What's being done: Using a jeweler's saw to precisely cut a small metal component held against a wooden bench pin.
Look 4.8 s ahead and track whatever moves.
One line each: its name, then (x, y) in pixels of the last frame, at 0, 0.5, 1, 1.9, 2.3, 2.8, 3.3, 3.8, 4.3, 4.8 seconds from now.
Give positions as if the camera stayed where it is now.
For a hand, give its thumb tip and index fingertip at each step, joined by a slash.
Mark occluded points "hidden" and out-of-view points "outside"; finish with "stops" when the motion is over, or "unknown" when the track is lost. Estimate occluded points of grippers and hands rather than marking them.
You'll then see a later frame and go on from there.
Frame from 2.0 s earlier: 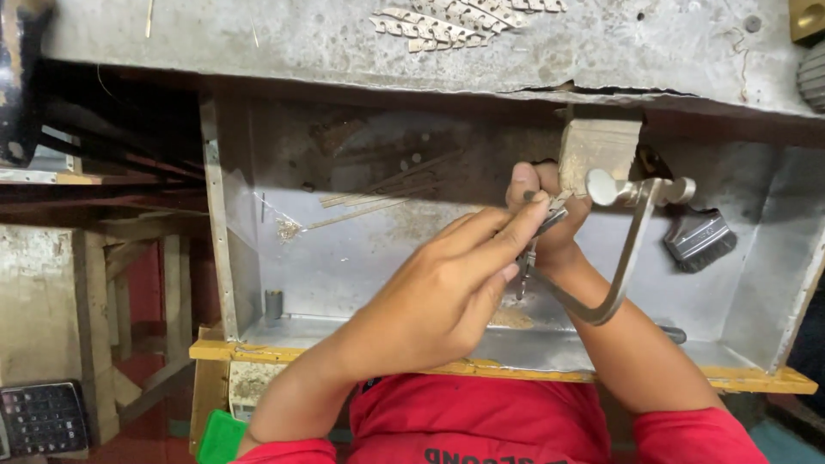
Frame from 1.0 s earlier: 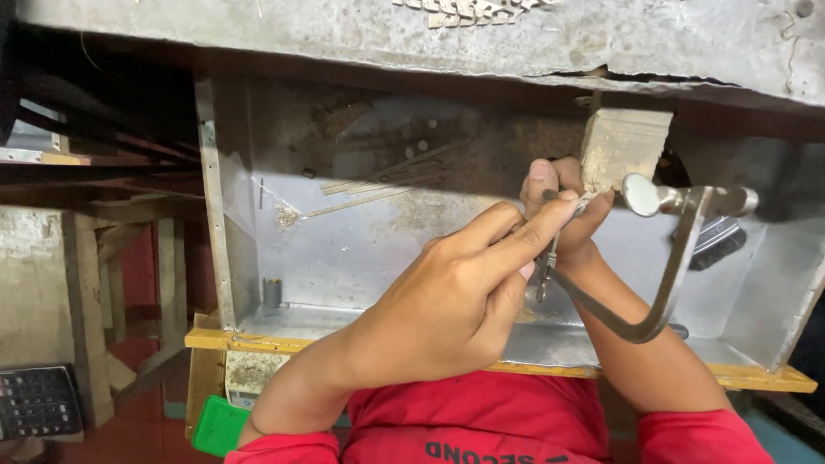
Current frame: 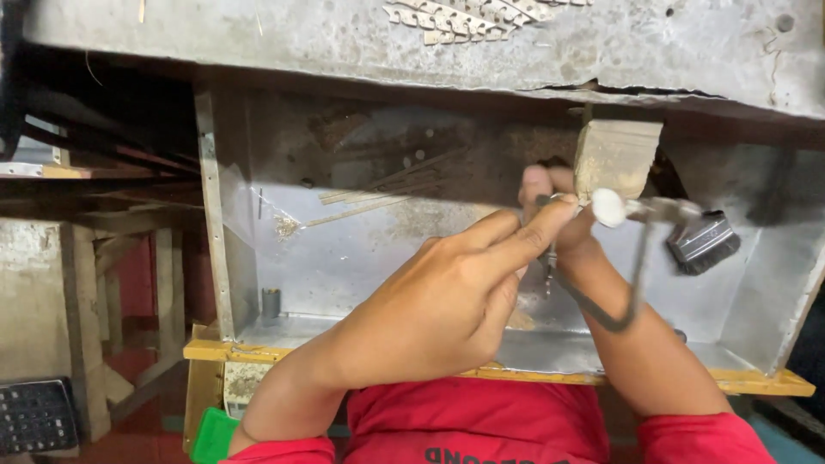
jeweler's saw: (641, 260) (634, 280) (618, 261) (635, 282) (624, 274) (609, 258) (618, 268) (608, 261) (655, 270) (635, 267)
left hand: (507, 275)/(575, 202) (505, 274)/(575, 206) (508, 271)/(574, 206) (500, 257)/(573, 198) (499, 254)/(574, 198) (494, 254)/(573, 200) (497, 249)/(577, 198) (496, 254)/(573, 202) (519, 278)/(543, 203) (524, 273)/(549, 202)
right hand: (534, 171)/(548, 210) (531, 176)/(542, 210) (533, 177)/(539, 189) (531, 165)/(551, 196) (529, 170)/(562, 203) (525, 181)/(556, 207) (517, 181)/(553, 199) (528, 173)/(561, 211) (552, 173)/(565, 210) (533, 178)/(546, 218)

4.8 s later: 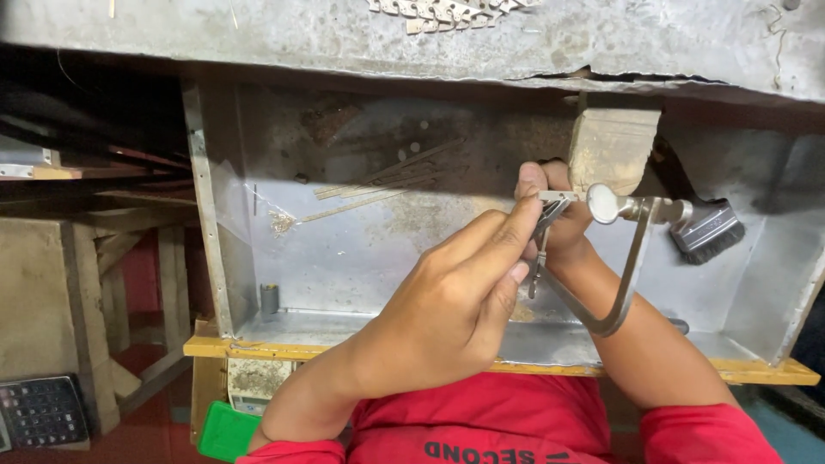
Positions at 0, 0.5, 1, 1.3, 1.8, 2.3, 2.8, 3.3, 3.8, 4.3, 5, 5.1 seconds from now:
jeweler's saw: (635, 258) (635, 255) (637, 258) (644, 267) (630, 252) (649, 284) (629, 251) (667, 293) (616, 239) (666, 285) (636, 258) (679, 338)
small pierced metal strip: (559, 196) (557, 196) (555, 198) (556, 194) (554, 194) (553, 195) (554, 194) (558, 194) (553, 194) (561, 196) (579, 211) (603, 228)
small dark pliers: (545, 218) (539, 220) (540, 226) (542, 221) (542, 216) (540, 216) (544, 216) (545, 215) (543, 215) (546, 213) (532, 236) (504, 240)
left hand: (515, 268)/(540, 194) (521, 267)/(527, 177) (525, 266)/(525, 179) (524, 264)/(526, 173) (521, 265)/(528, 171) (517, 268)/(531, 174) (517, 266)/(535, 172) (511, 266)/(536, 172) (510, 265)/(535, 175) (505, 266)/(537, 172) (512, 282)/(524, 176) (490, 271)/(508, 172)
right hand: (530, 168)/(544, 208) (526, 172)/(552, 208) (537, 185)/(553, 201) (530, 177)/(536, 193) (586, 191)/(543, 200) (560, 179)/(546, 199) (535, 170)/(545, 198) (585, 187)/(541, 192) (538, 169)/(523, 199) (566, 182)/(553, 190) (577, 199)/(559, 210) (549, 200)/(554, 228)

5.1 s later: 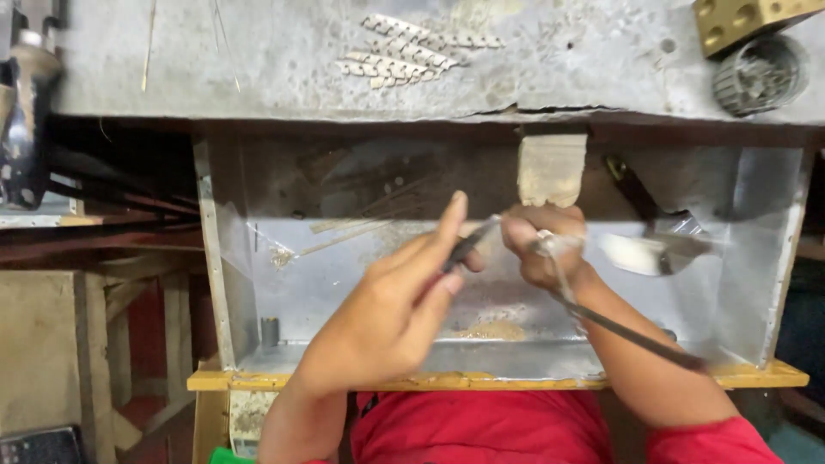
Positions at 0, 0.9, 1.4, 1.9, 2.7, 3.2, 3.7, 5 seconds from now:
jeweler's saw: (638, 335) outside (780, 196) (593, 266) (580, 257) (600, 267) (612, 264) (593, 267)
small pierced metal strip: (562, 242) (711, 136) (616, 200) (523, 223) (498, 209) (495, 207) (494, 206) (503, 205)
small dark pliers: (462, 250) (421, 196) (439, 222) (513, 246) (487, 231) (487, 227) (488, 219) (494, 217)
left hand: (453, 277)/(459, 194) (429, 207)/(444, 205) (449, 230)/(450, 188) (479, 301)/(502, 235) (479, 274)/(474, 210) (471, 274)/(475, 207) (461, 272)/(480, 206) (451, 267)/(490, 204)
right hand: (513, 221)/(522, 246) (602, 211)/(600, 253) (547, 214)/(543, 257) (509, 215)/(519, 237) (511, 207)/(525, 232) (501, 208)/(518, 226) (510, 197)/(514, 223) (511, 206)/(511, 226)

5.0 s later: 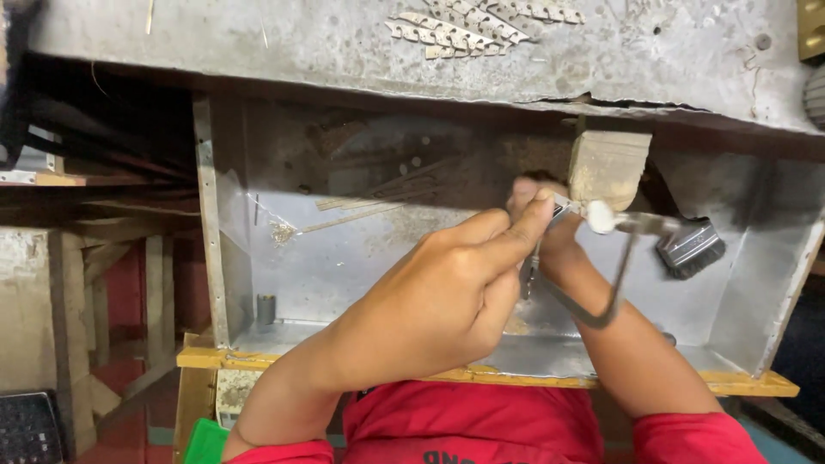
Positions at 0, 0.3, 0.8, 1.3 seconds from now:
jeweler's saw: (623, 268) (634, 279) (642, 292) (631, 277)
right hand: (540, 196)/(536, 218) (544, 195)/(536, 215) (564, 205)/(535, 217) (540, 194)/(532, 217)

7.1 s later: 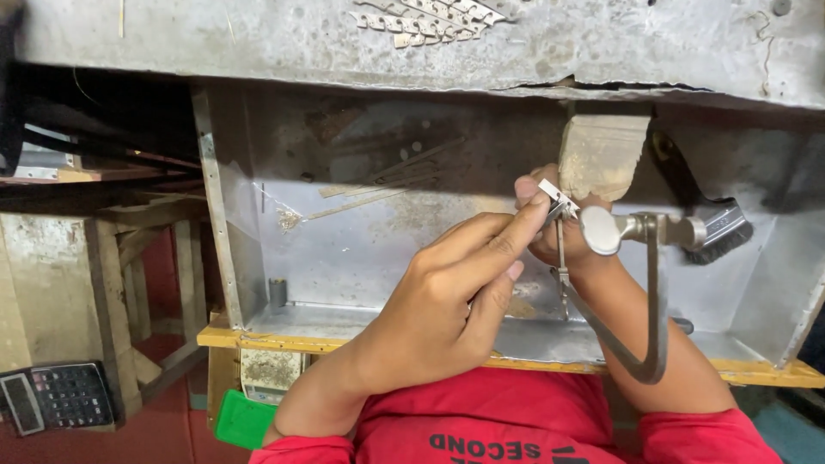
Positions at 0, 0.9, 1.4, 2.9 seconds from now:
small dark pliers: (552, 214) (564, 214) (566, 210) (565, 203)
left hand: (511, 265)/(542, 204) (522, 280)/(554, 200) stops
right hand: (529, 185)/(542, 207) (530, 178)/(554, 216) (533, 173)/(551, 208) (534, 165)/(538, 192)

